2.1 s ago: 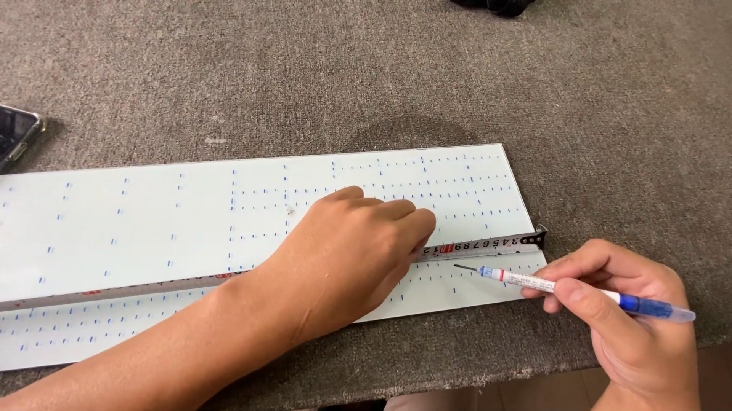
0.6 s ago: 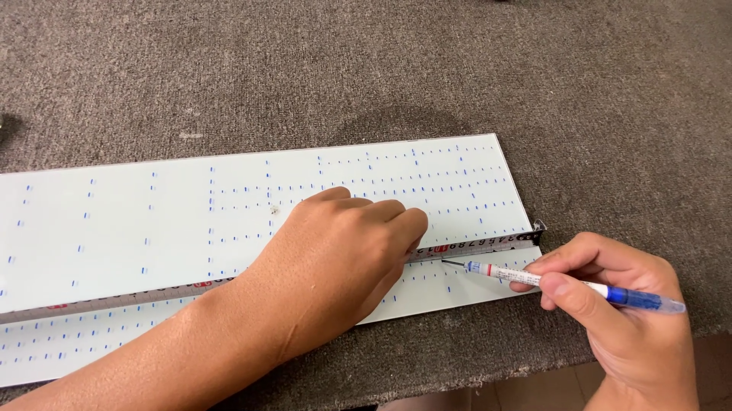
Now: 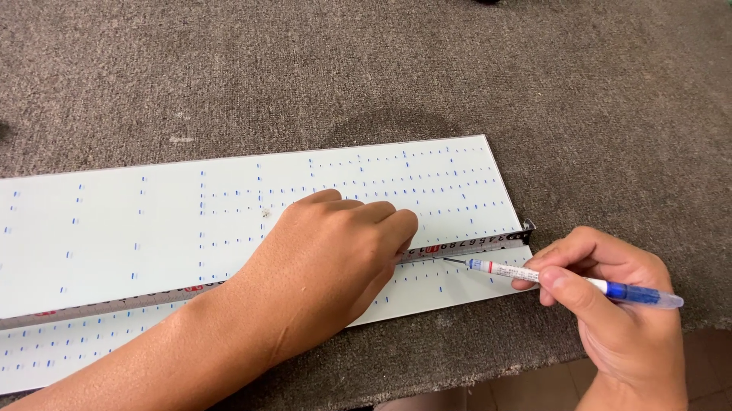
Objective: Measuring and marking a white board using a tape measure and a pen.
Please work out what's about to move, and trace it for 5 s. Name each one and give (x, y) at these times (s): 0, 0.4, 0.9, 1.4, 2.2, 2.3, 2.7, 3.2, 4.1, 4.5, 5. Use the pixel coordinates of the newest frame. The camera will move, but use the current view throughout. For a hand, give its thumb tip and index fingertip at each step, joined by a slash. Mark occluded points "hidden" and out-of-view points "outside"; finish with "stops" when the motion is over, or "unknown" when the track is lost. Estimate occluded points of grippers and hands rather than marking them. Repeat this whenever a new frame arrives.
blue and white marking pen: (549, 279) (550, 279) (561, 278) (556, 275) (569, 276) (567, 276) (566, 276) (569, 275) (581, 271) stops
right hand: (546, 270)/(542, 278) (545, 270)/(540, 276) (561, 266)/(557, 274) (552, 263)/(549, 275) (566, 261)/(563, 272) (564, 262)/(560, 273) (560, 261)/(559, 275) (566, 261)/(564, 272) (575, 264)/(568, 271) stops

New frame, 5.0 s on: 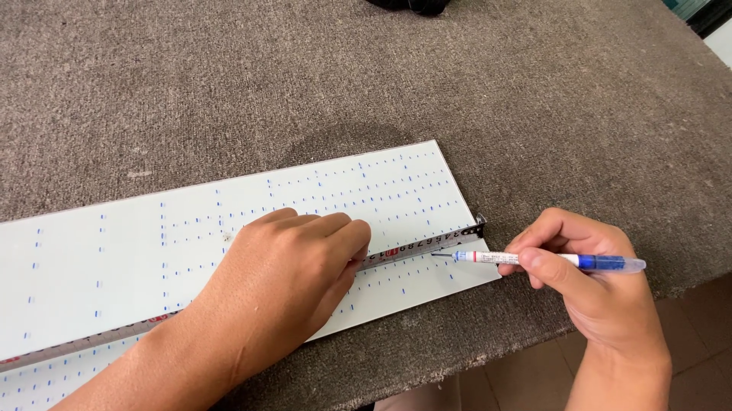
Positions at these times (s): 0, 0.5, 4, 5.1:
blue and white marking pen: (531, 259) (575, 233) hidden (710, 275)
orange and black tape measure: (149, 323) (139, 329) outside (29, 371)
left hand: (352, 256)/(339, 267) (351, 259)/(340, 264) outside outside
right hand: (525, 252)/(522, 261) (588, 220)/(573, 232) unknown

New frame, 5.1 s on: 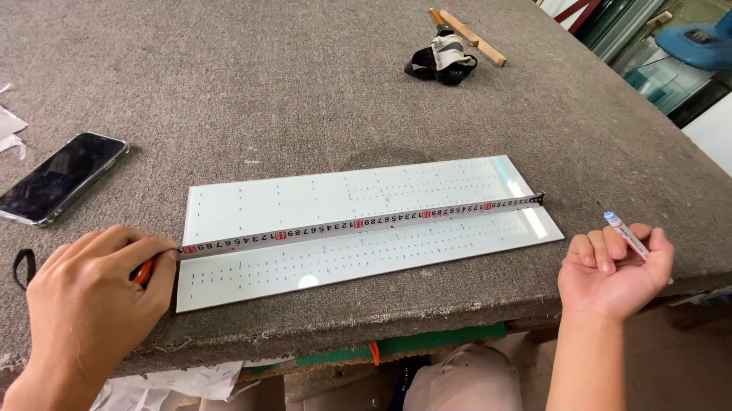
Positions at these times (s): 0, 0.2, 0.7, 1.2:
blue and white marking pen: (633, 240) (630, 237) (592, 229) (595, 229)
orange and black tape measure: (200, 248) (196, 250) (158, 253) (43, 261)
left hand: (161, 247)/(171, 253) (162, 246)/(171, 256) (151, 249)/(155, 244) (26, 259)/(38, 256)
right hand: (654, 230)/(637, 242) (652, 227)/(634, 238) (616, 211)/(597, 229) (616, 215)/(600, 228)

